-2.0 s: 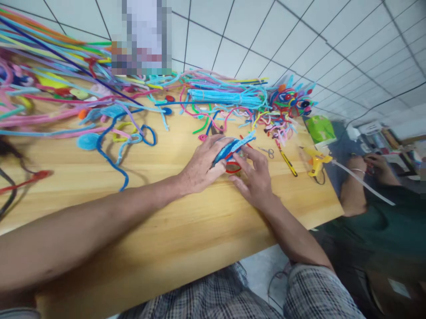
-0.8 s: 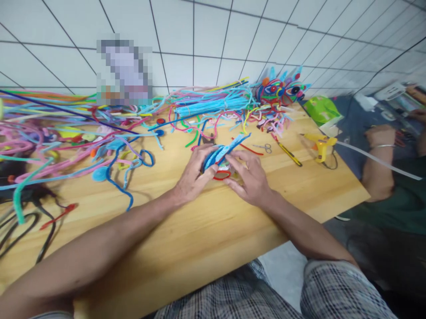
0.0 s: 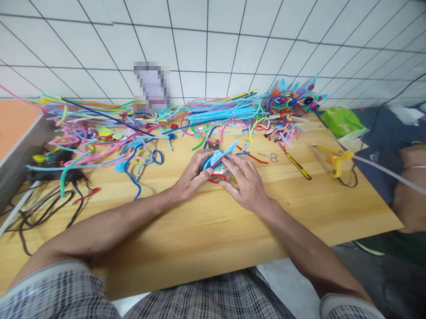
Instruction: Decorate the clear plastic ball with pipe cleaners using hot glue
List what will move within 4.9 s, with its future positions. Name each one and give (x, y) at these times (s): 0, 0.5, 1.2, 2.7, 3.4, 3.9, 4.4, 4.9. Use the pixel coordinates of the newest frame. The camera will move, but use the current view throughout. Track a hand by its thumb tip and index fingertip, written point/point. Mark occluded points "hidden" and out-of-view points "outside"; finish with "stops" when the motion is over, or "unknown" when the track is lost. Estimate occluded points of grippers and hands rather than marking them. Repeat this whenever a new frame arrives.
left hand: (212, 171)/(216, 154) (213, 168)/(214, 154) (220, 175)/(214, 153) (215, 171)/(212, 158) (212, 172)/(214, 157) stops

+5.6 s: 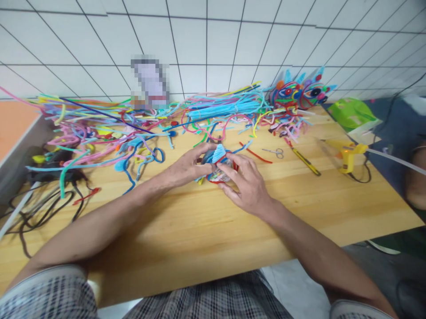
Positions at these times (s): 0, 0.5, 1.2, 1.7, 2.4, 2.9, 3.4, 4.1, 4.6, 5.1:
dark blue pipe cleaner: (240, 150) (241, 148) (236, 145) (235, 146) (237, 150) (236, 148) (234, 146) (240, 146) (250, 148) (250, 149)
right hand: (221, 182)/(215, 164) (222, 181)/(225, 153) (223, 180)/(224, 154) (223, 180)/(223, 156) (220, 181)/(224, 155) (222, 181)/(221, 159) (220, 186)/(220, 160) (225, 181)/(223, 157) (236, 169)/(228, 166) (232, 174)/(226, 168)

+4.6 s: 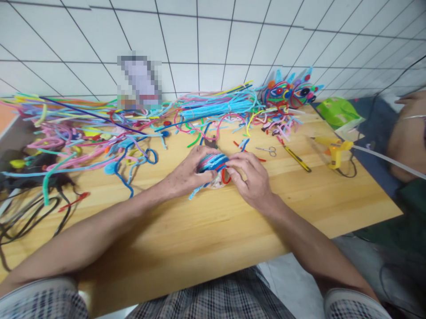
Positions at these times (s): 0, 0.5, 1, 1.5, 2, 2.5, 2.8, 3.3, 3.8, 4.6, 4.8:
dark blue pipe cleaner: (244, 147) (244, 148) (239, 148) (240, 147) (237, 148) (242, 147) (246, 149) (246, 149) (242, 150) (238, 158) (238, 157)
left hand: (214, 173)/(220, 156) (214, 174)/(219, 157) (215, 177)/(219, 155) (217, 177)/(223, 159) (219, 180)/(222, 157) (219, 181)/(223, 159) (222, 182)/(224, 160) (220, 182)/(225, 162) (220, 181)/(225, 163) (220, 175)/(216, 156) (220, 175)/(217, 156)
right hand: (231, 169)/(223, 165) (226, 173)/(221, 168) (223, 178)/(218, 170) (223, 178)/(220, 166) (220, 183)/(221, 165) (231, 173)/(225, 166) (229, 174)/(226, 171) (229, 178)/(228, 176) (228, 174)/(227, 179) (300, 153)/(303, 151) (282, 156)/(284, 151)

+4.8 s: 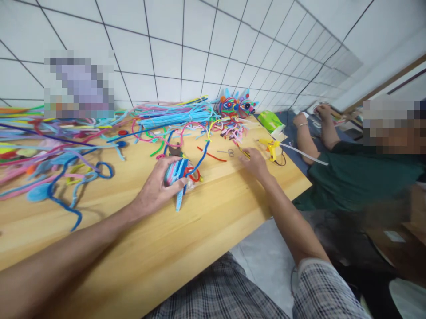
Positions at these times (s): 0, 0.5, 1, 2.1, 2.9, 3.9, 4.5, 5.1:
plastic ball decorated with pipe cleaners: (180, 175) (174, 168) (160, 153) (178, 174) (179, 175) (179, 177) (179, 178) (182, 178)
yellow and green handled pliers: (176, 152) (176, 152) (181, 161) (214, 186) (259, 163) (211, 187) (201, 185) (206, 183)
dark blue pipe cleaner: (202, 159) (192, 146) (158, 109) (196, 147) (200, 152) (208, 161) stops
left hand: (187, 177)/(182, 161) (179, 170)/(173, 152) (152, 146)/(154, 136) (181, 172)/(179, 157) (184, 178)/(180, 159) (188, 184)/(181, 160) (186, 184)/(180, 161) (187, 185)/(184, 163)
right hand: (238, 156)/(239, 152) (208, 171)/(207, 163) (195, 167)/(191, 162) (229, 173)/(225, 170) (252, 173)/(247, 166) (222, 189)/(223, 168) (217, 185)/(216, 165) (219, 185)/(215, 169)

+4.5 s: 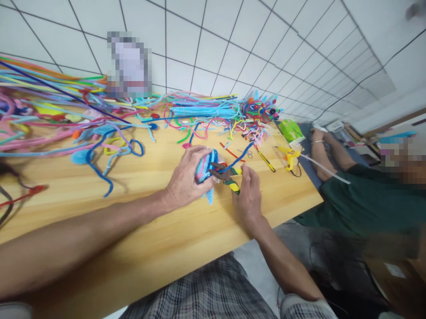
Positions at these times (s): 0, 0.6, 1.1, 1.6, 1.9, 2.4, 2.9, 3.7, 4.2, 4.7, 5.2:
plastic ball decorated with pipe cleaners: (208, 168) (209, 169) (207, 167) (205, 164) stops
yellow and green handled pliers: (230, 179) (229, 179) (229, 176) (229, 170) (229, 169) (245, 171) (244, 178) (249, 181) stops
dark blue pipe cleaner: (238, 159) (236, 159) (238, 158) (230, 145) (229, 141) (236, 156) (237, 159) (234, 157) (235, 143) (233, 149) (233, 149)
left hand: (213, 176)/(212, 152) (211, 177)/(213, 155) (211, 172)/(212, 152) (210, 168)/(209, 149) (210, 167)/(208, 149) (208, 163)/(205, 145) (208, 166)/(204, 150) (208, 169)/(207, 154) (209, 169)/(206, 153) stops
right hand: (237, 182)/(245, 162) (237, 183)/(237, 166) (235, 177)/(232, 170) (233, 173)/(229, 163) (237, 172)/(232, 154) (252, 178)/(251, 159) (237, 175)/(239, 161) (216, 161)/(217, 165) (229, 144)/(237, 156) (207, 175)/(213, 149) (208, 176)/(214, 149)

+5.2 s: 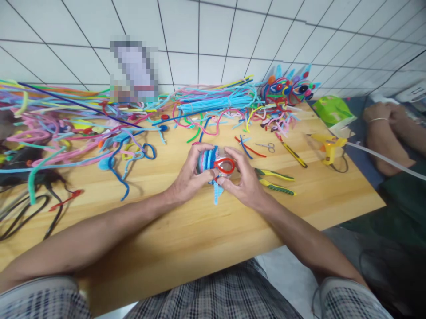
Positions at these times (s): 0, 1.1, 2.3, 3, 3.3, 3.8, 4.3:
left hand: (217, 172)/(212, 150) (217, 163)/(213, 150) (215, 152)/(212, 144) (210, 146)/(216, 151) (210, 147)/(215, 153) (215, 152)/(213, 152) (220, 161)/(216, 150)
right hand: (217, 178)/(222, 148) (217, 174)/(221, 149) (222, 171)/(220, 145) (224, 173)/(223, 145) (221, 177)/(222, 147) (220, 182)/(222, 151) (219, 183)/(221, 149)

